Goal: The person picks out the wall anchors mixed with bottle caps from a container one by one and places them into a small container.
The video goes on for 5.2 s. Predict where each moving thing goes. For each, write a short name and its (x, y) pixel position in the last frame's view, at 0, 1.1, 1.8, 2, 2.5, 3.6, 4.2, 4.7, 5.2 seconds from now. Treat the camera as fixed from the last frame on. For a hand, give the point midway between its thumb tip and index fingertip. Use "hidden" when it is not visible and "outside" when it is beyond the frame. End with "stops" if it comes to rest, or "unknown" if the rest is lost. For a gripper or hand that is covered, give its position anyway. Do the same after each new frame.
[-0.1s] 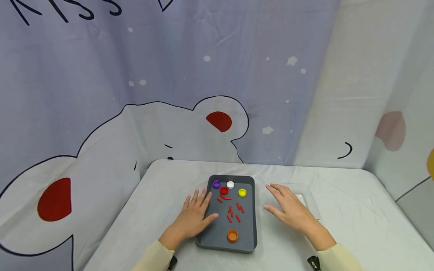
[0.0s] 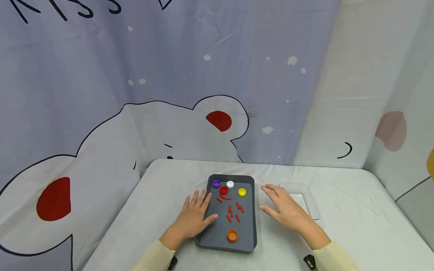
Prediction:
red wall anchor: (241, 209) (241, 209) (241, 209) (241, 209) (241, 208) (254, 193) (277, 194) (292, 193) (301, 191)
right hand: (258, 195) (238, 207) (238, 209) (238, 209) (239, 209) (251, 195) (274, 194) (288, 192) (297, 191)

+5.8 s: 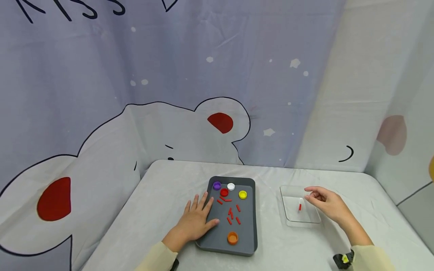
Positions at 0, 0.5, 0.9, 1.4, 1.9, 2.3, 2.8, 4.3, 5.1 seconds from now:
right hand: (300, 192) (284, 193) (269, 195) (257, 197) (248, 198) (242, 202) (237, 205) (236, 209) (239, 203)

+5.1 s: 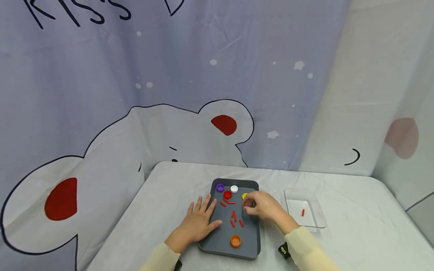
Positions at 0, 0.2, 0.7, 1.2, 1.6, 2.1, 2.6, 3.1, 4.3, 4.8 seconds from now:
red wall anchor: (244, 205) (249, 200) (270, 195) (291, 195) (297, 198) (290, 210) stops
right hand: (242, 205) (247, 201) (268, 196) (288, 196) (293, 198) (290, 198) (272, 203) (255, 208) (238, 220) (238, 223)

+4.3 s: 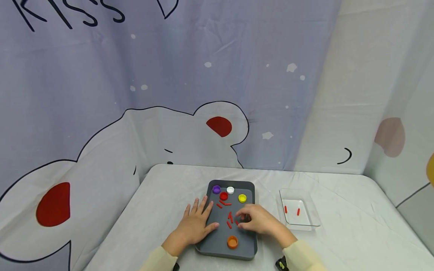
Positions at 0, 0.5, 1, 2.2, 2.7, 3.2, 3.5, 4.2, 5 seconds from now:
red wall anchor: (237, 224) (237, 224) (237, 224) (269, 198) (287, 196) (293, 197) (289, 208) stops
right hand: (235, 220) (234, 224) (235, 224) (265, 199) (283, 196) (288, 198) (287, 199) (259, 203) (237, 210)

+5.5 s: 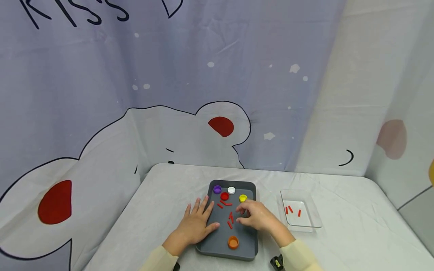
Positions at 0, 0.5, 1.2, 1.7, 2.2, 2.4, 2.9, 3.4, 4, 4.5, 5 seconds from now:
red wall anchor: (232, 220) (232, 220) (232, 219) (233, 219) (236, 215) (239, 210) (259, 201) (280, 200) (296, 200) (296, 208) (296, 208)
right hand: (234, 215) (232, 217) (229, 218) (230, 217) (235, 215) (237, 210) (256, 202) (277, 200) (293, 200) (293, 198) (270, 202)

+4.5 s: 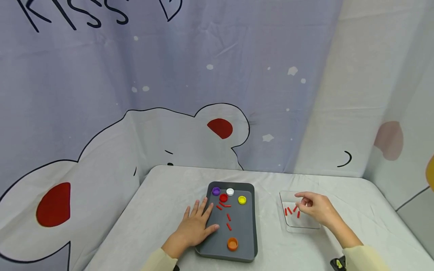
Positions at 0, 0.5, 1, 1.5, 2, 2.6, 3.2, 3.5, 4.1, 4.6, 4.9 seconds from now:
red wall anchor: (229, 218) (229, 218) (229, 218) (229, 218) (229, 218) (229, 218) (229, 217) (229, 217) (231, 212) (242, 207) (252, 205)
right hand: (292, 199) (269, 204) (249, 206) (233, 210) (227, 215) (226, 217) (225, 217) (226, 217) (228, 213) (239, 208) (248, 206)

